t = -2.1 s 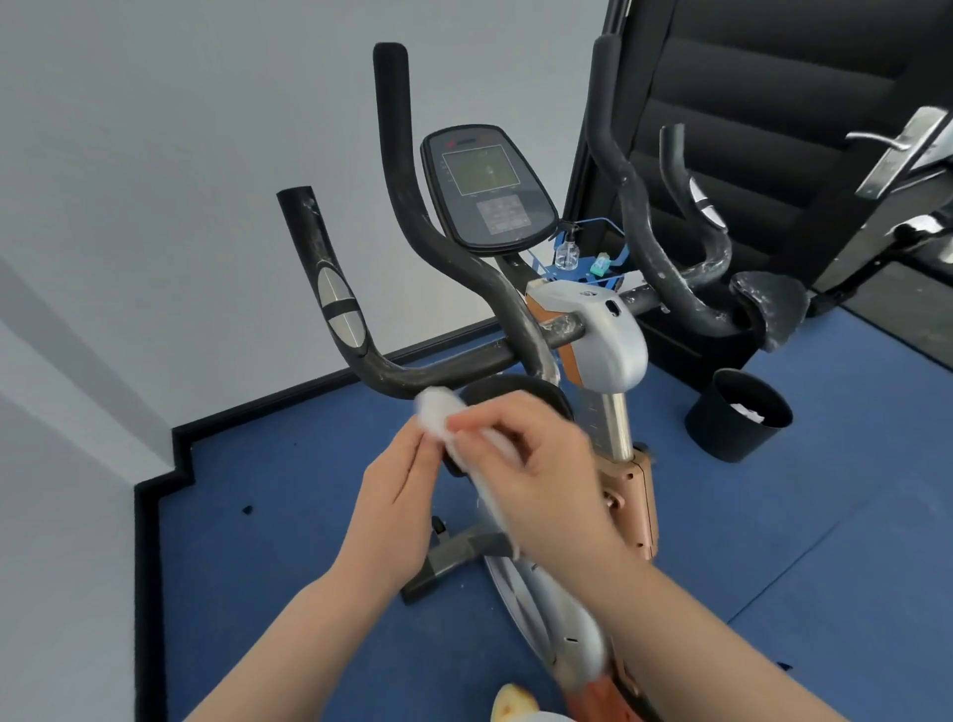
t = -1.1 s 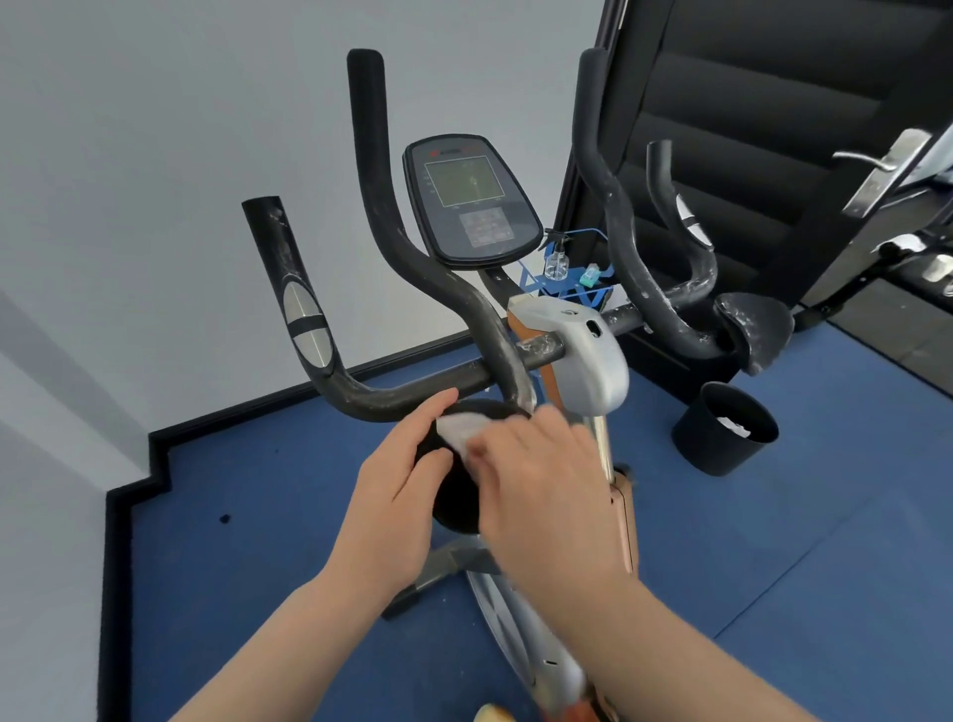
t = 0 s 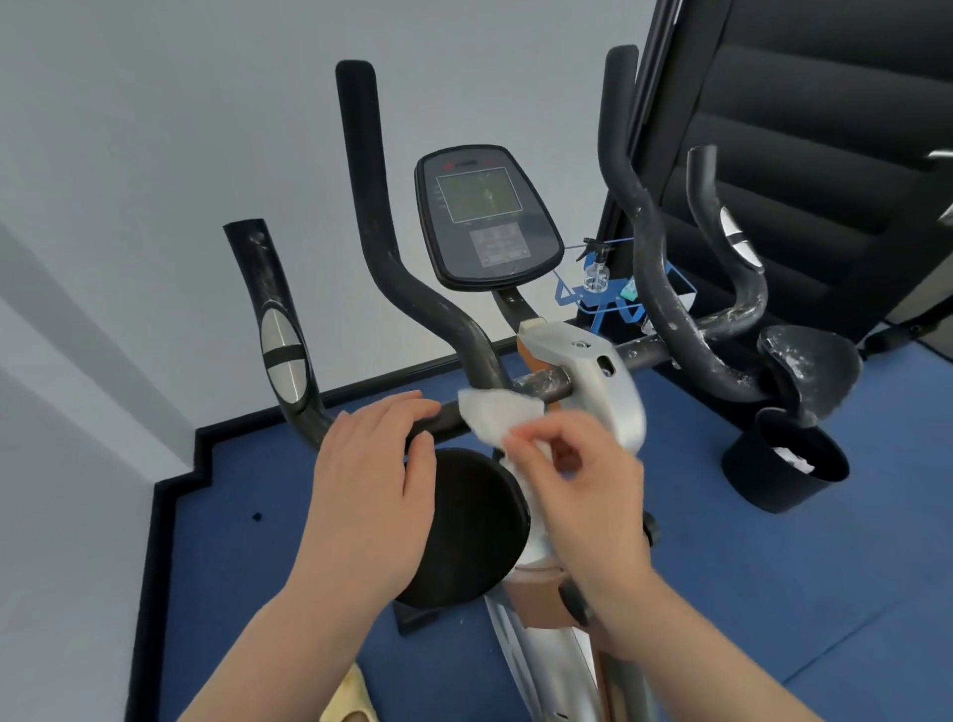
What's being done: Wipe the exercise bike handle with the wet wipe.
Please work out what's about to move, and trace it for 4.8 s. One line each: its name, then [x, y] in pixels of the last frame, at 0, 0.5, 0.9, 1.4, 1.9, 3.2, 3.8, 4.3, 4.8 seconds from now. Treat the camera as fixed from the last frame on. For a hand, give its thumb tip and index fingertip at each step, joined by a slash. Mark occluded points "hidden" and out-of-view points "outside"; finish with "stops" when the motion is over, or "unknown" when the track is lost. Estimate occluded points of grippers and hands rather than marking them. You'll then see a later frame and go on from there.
white wet wipe: [503, 423] [500, 423] [490, 395] [477, 364] [472, 351] [508, 437] [489, 381] [412, 300] [420, 292]
left hand: [421, 431]/[441, 401] [421, 437]/[448, 405] [422, 431]/[450, 401] [459, 427]/[451, 392] [443, 428]/[447, 380] [456, 434]/[453, 401] [448, 405]/[444, 377] [278, 236]/[252, 195] [286, 241]/[256, 196]
right hand: [510, 445]/[509, 443] [505, 441]/[503, 442] [482, 384]/[485, 378] [474, 345]/[479, 351] [461, 325]/[459, 320] [498, 441]/[501, 437] [473, 358]/[477, 359] [388, 275]/[395, 275] [393, 263]/[396, 265]

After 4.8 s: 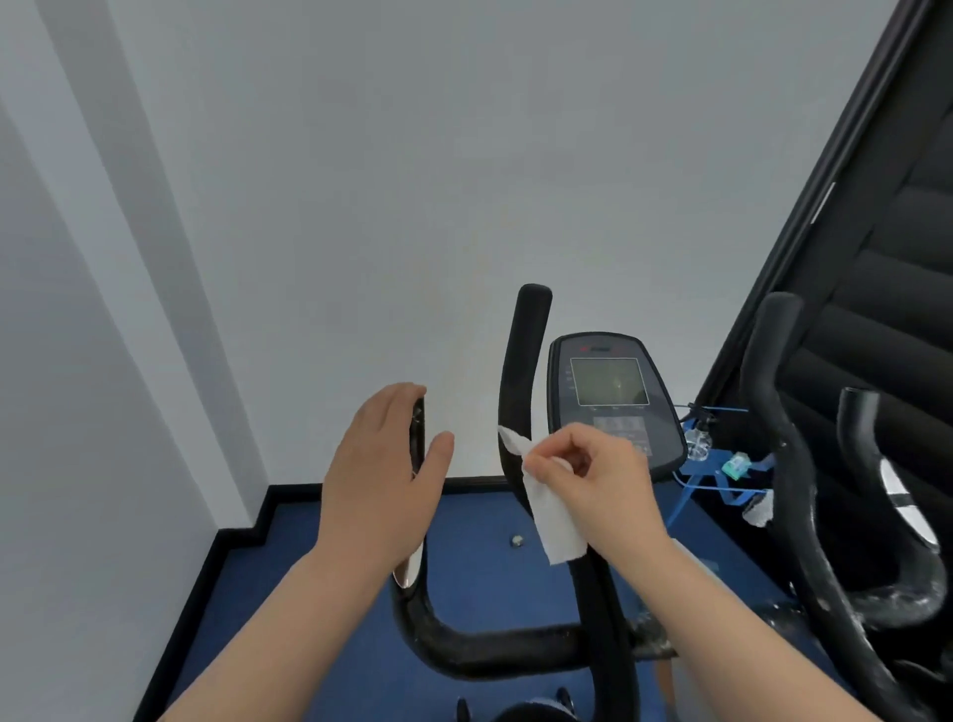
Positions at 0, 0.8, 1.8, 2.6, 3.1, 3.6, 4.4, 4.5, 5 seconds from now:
white wet wipe: [548, 499] [526, 411] [525, 316] [548, 381] [500, 422] [559, 546] outside outside [672, 608]
left hand: [443, 431]/[427, 381] [438, 425]/[429, 389] [434, 423]/[430, 389] [436, 422]/[430, 388] [436, 430]/[428, 386] [544, 592]/[534, 516] [548, 659]/[553, 614] stops
right hand: [528, 460]/[532, 466] [523, 392]/[523, 393] [528, 286]/[513, 275] [556, 351]/[549, 376] [511, 417]/[494, 421] [572, 557]/[555, 564] outside outside [691, 638]/[671, 624]

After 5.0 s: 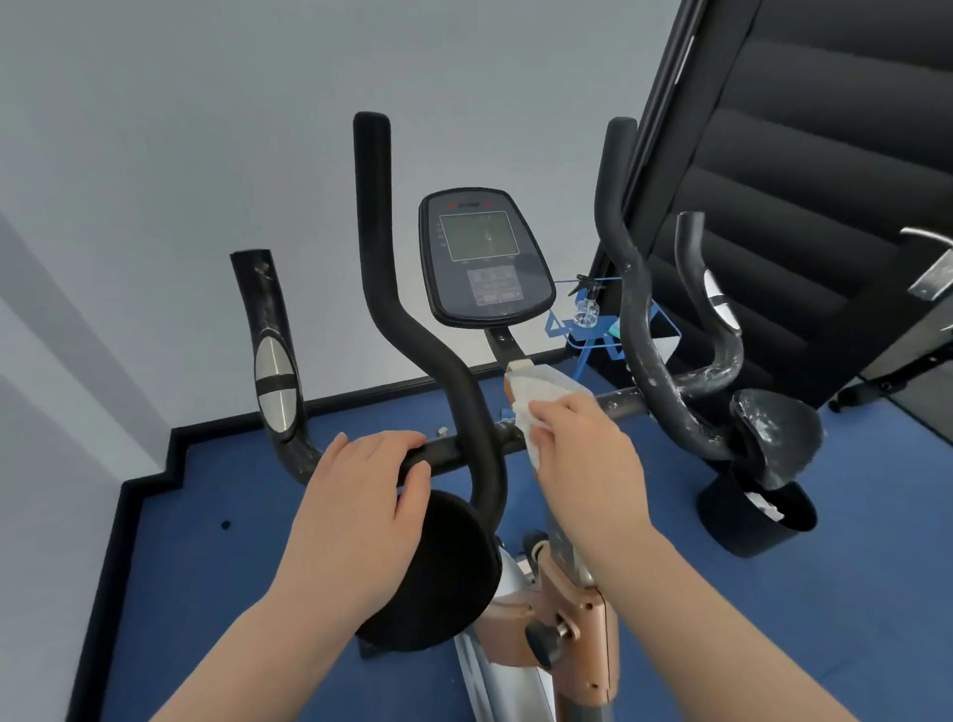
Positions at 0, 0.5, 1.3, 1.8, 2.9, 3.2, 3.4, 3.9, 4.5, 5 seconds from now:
white wet wipe: [533, 403] [513, 408] [508, 437] [522, 436] [429, 462] [368, 488] [436, 465] [380, 479] [298, 470] [291, 456]
left hand: [419, 452]/[431, 427] [417, 451]/[429, 424] [421, 452]/[428, 431] [418, 457]/[424, 432] [377, 501]/[289, 426] [381, 512]/[273, 439] [378, 507]/[267, 440] [352, 518]/[252, 452] [251, 481]/[195, 423] [251, 421]/[240, 373]
right hand: [547, 421]/[533, 418] [535, 434]/[507, 428] [536, 445]/[511, 423] [546, 433]/[522, 426] [424, 449]/[430, 447] [347, 472]/[342, 465] [390, 453]/[389, 451] [353, 474]/[353, 469] [267, 454]/[290, 440] [252, 429]/[285, 418]

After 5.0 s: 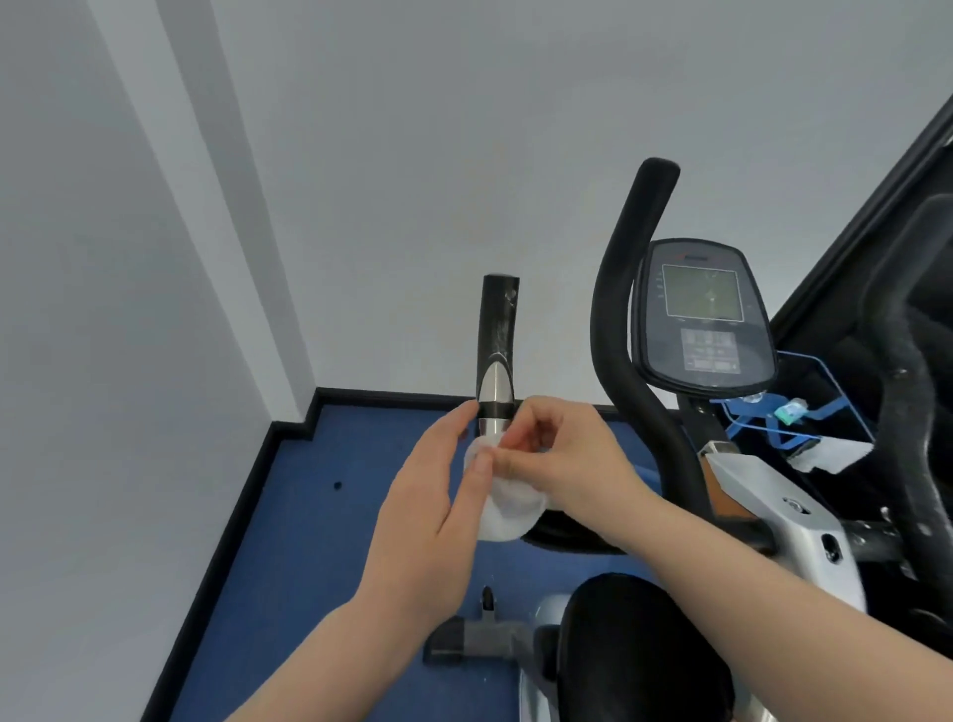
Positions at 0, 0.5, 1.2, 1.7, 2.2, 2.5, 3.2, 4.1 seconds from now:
white wet wipe: [506, 493] [495, 364] [509, 399] [487, 378] [497, 380] [496, 275] [494, 294] [469, 322]
left hand: [486, 450]/[477, 396] [495, 425]/[499, 384] [486, 439]/[493, 384] [474, 434]/[489, 394] [477, 433]/[493, 386] [476, 431]/[491, 385] [491, 447]/[493, 386] [471, 446]/[487, 399]
right hand: [474, 453]/[508, 452] [482, 326]/[509, 334] [501, 353]/[521, 372] [477, 337]/[506, 352] [496, 369]/[498, 344] [487, 246]/[501, 251] [482, 261]/[474, 261] [474, 316]/[481, 315]

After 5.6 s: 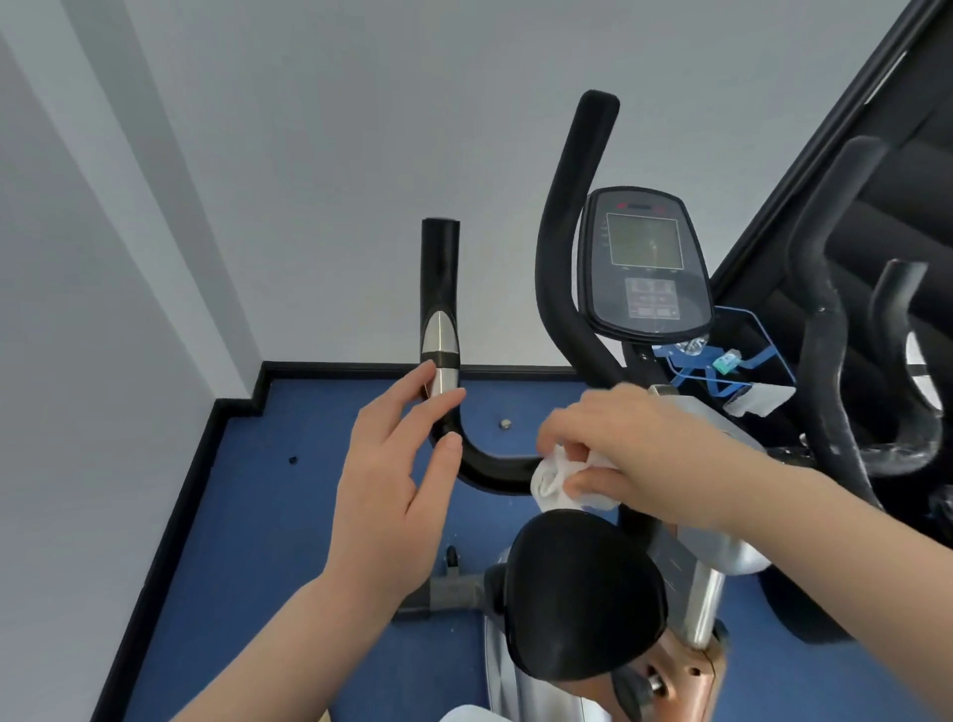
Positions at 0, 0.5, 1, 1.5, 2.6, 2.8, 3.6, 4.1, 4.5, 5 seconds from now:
white wet wipe: [564, 481] [548, 481] [455, 470] [459, 473] [534, 475] [511, 483] outside hidden hidden hidden
left hand: [451, 436]/[465, 387] [427, 430]/[441, 384] [408, 415]/[425, 372] [399, 415]/[425, 377] [424, 470]/[437, 380] [423, 503]/[443, 419] outside outside unknown
right hand: [561, 477]/[548, 466] [530, 455]/[522, 438] [441, 444]/[459, 438] [455, 469]/[473, 439] [540, 459]/[536, 453] [517, 454]/[526, 456] outside unknown

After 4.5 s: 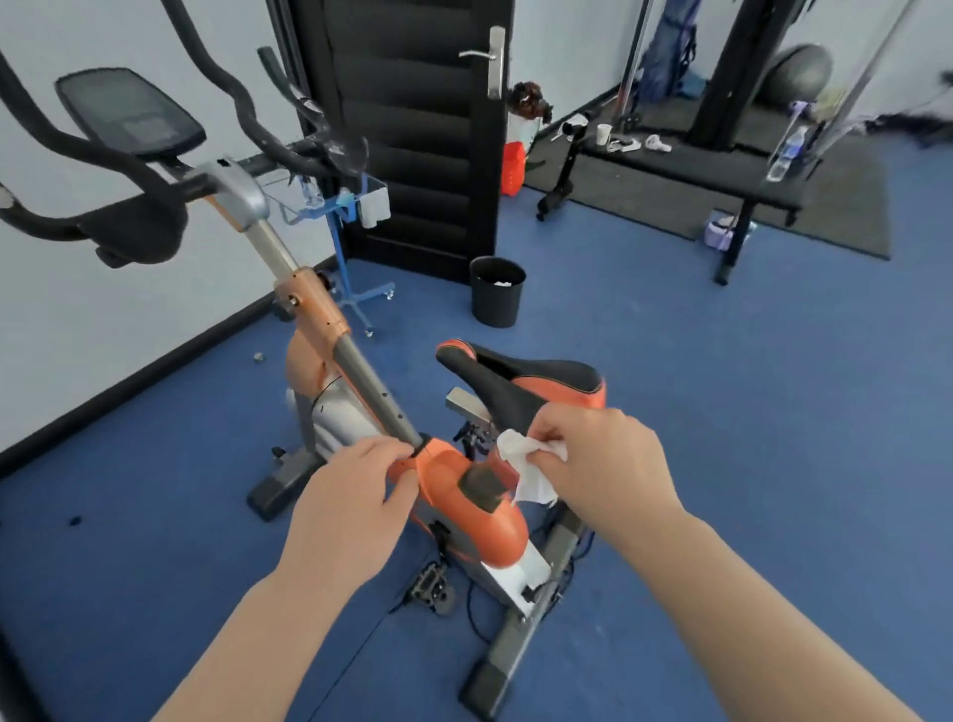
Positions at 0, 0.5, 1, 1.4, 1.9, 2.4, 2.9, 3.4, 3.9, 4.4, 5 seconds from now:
white wet wipe: [526, 464] [833, 446] [776, 314] [698, 222] [605, 166] [490, 152] [396, 136] [326, 123] [327, 139] [327, 142] [318, 133]
left hand: [410, 460]/[417, 439] [704, 447]/[696, 431] [690, 312]/[677, 305] [643, 232]/[628, 230] [577, 187]/[561, 188] [466, 174]/[452, 176] [389, 168]/[385, 170] [365, 127]/[328, 125] [364, 134]/[327, 127] stops
right hand: [528, 439]/[533, 438] [846, 421]/[837, 426] [781, 295]/[775, 302] [697, 207]/[695, 214] [601, 154]/[598, 159] [484, 142]/[483, 146] [388, 127]/[385, 131] [321, 118]/[322, 113] [323, 142]/[321, 136] [336, 152]/[337, 147] [316, 135]/[313, 135]

